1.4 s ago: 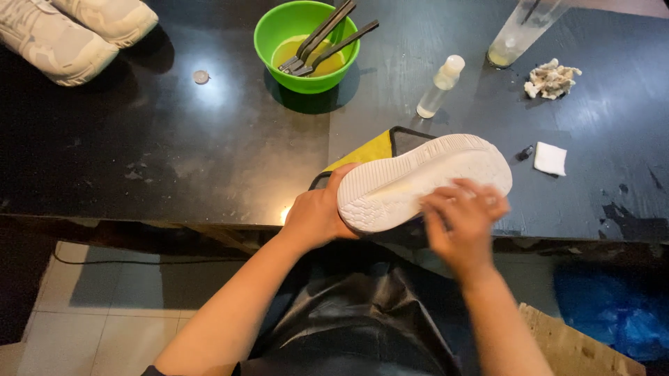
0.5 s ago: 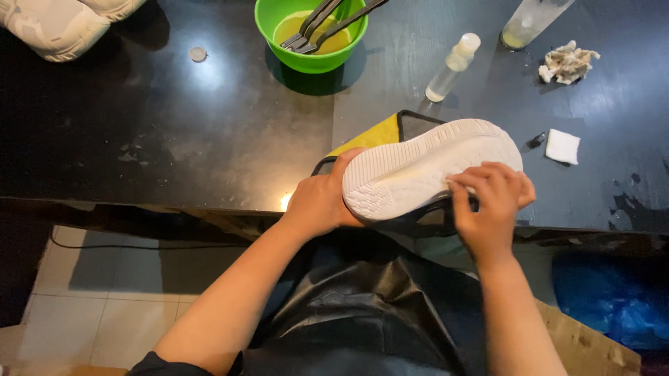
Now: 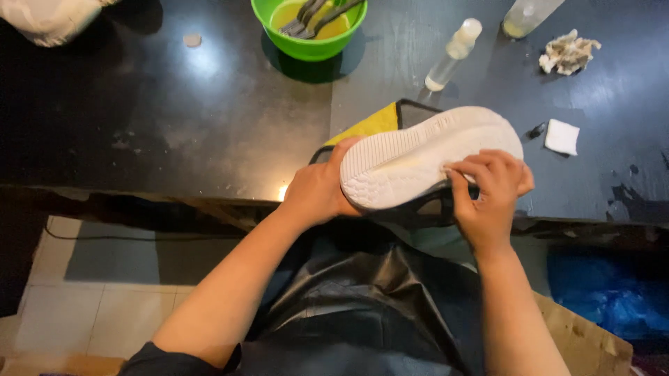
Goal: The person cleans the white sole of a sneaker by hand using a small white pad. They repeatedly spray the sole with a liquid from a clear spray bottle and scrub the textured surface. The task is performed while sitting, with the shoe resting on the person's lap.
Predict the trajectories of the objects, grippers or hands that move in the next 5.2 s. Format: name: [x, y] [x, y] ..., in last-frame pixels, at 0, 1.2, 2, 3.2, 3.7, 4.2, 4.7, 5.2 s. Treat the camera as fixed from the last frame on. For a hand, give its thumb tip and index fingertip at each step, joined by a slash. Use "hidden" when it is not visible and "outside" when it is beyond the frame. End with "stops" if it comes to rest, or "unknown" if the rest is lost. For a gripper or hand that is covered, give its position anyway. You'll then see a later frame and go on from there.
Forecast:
small white scrubbing pad: [446, 169] [428, 176] [392, 193] [411, 177] [424, 175] [427, 174] [404, 182] [391, 181]
right hand: [452, 168]/[454, 168] [437, 176]/[439, 182] [395, 199]/[396, 199] [425, 188]/[415, 176] [425, 178]/[424, 180] [425, 180]/[427, 183] [406, 182]/[411, 183] [395, 182]/[395, 181]

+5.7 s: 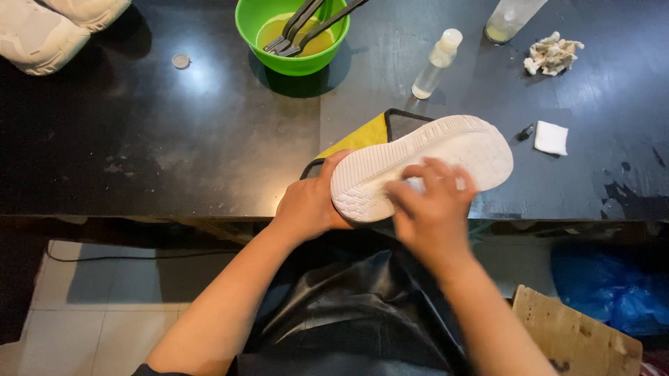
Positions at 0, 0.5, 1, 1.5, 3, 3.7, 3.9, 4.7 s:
small white scrubbing pad: [390, 189] [383, 191] [387, 179] [394, 175] [334, 195] [346, 218] [353, 224] [346, 209]
right hand: [391, 194]/[389, 195] [383, 197]/[384, 196] [387, 182]/[392, 183] [395, 177]/[400, 178] [337, 203]/[339, 192] [369, 218]/[349, 212] [362, 224]/[357, 223] [369, 217]/[350, 206]

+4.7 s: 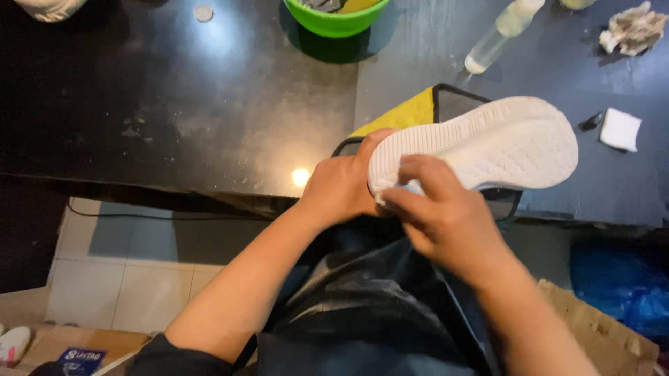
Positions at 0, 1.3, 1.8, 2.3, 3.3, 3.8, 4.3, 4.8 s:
small white scrubbing pad: [382, 196] [397, 202] [386, 211] [393, 212] [389, 207] [388, 201] [405, 207] [392, 215]
right hand: [406, 207]/[387, 194] [417, 216]/[402, 202] [400, 222]/[390, 216] [403, 215]/[396, 212] [404, 217]/[390, 211] [394, 210]/[385, 204] [407, 211]/[399, 205] [393, 221]/[391, 216]

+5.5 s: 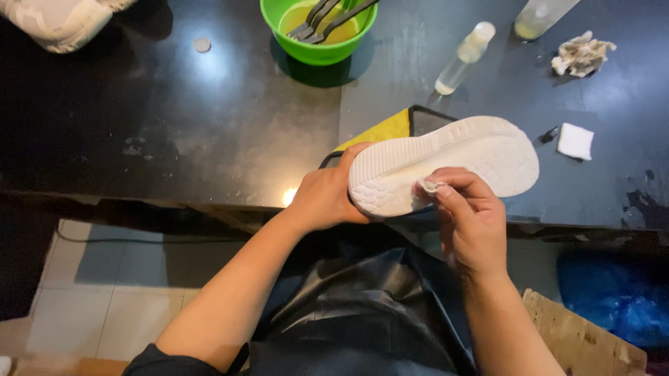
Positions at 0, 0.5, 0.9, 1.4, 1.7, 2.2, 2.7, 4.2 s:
sneaker with white sole: [443, 165] [447, 156] [448, 135] [448, 133] [456, 136] [451, 135] [450, 136] [455, 141]
small white scrubbing pad: [429, 186] [443, 165] [502, 28] [478, 27] [471, 36] [483, 31] [466, 39] [450, 28]
left hand: [378, 223]/[370, 149] [377, 212]/[375, 116] [394, 156]/[379, 54] [397, 164]/[387, 74] [396, 173]/[390, 82] [394, 173]/[391, 86] [394, 171]/[394, 86] [389, 184]/[393, 99]
right hand: [440, 185]/[436, 183] [458, 165]/[449, 163] [511, 27]/[516, 22] [482, 36]/[480, 31] [465, 54]/[476, 27] [487, 36]/[481, 30] [461, 58]/[469, 28] [434, 53]/[449, 17]

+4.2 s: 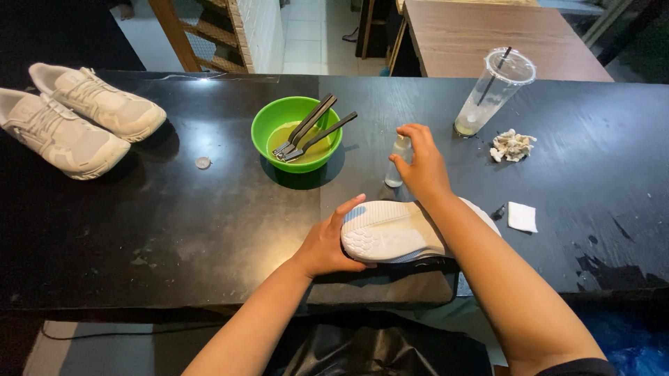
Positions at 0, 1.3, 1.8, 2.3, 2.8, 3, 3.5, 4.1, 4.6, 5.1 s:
sneaker with white sole: [416, 231] [411, 244] [419, 246] [420, 245] [419, 247] stops
small white scrubbing pad: [400, 140] [421, 167] [394, 275] [364, 301] [404, 283] [364, 300] [393, 280] [370, 287] [368, 291] [379, 278]
left hand: [367, 270]/[362, 199] [368, 301]/[342, 215] [373, 319]/[361, 229] [364, 311]/[368, 243] [366, 310]/[367, 241] [367, 313]/[367, 243] [368, 314]/[368, 245] [366, 311]/[370, 247] [368, 309]/[368, 244] [370, 312]/[368, 242]
right hand: [391, 157]/[398, 133] [431, 168]/[428, 167] [399, 272]/[397, 270] [364, 306]/[362, 298] [406, 281]/[407, 282] [366, 301]/[367, 301] [396, 278]/[396, 282] [373, 286]/[375, 286] [370, 289]/[370, 287] [384, 278]/[383, 277]

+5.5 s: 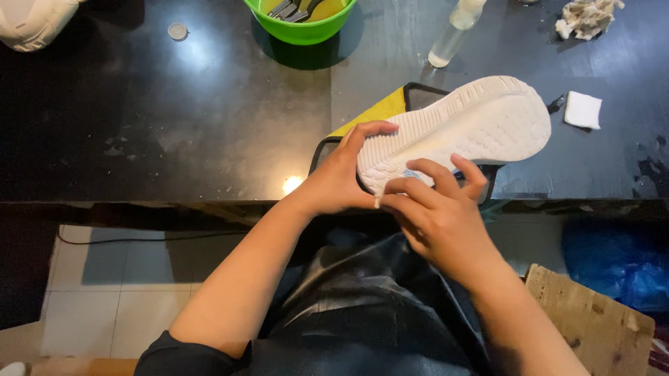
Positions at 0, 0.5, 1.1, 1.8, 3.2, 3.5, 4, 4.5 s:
small white scrubbing pad: [377, 201] [393, 194] [355, 178] [381, 199] [442, 161] [377, 178] [377, 178] [383, 180]
right hand: [388, 203]/[388, 203] [399, 193]/[401, 193] [363, 184]/[364, 182] [389, 203]/[389, 201] [449, 160]/[453, 163] [381, 176]/[383, 179] [378, 179]/[383, 180] [387, 178]/[391, 181]

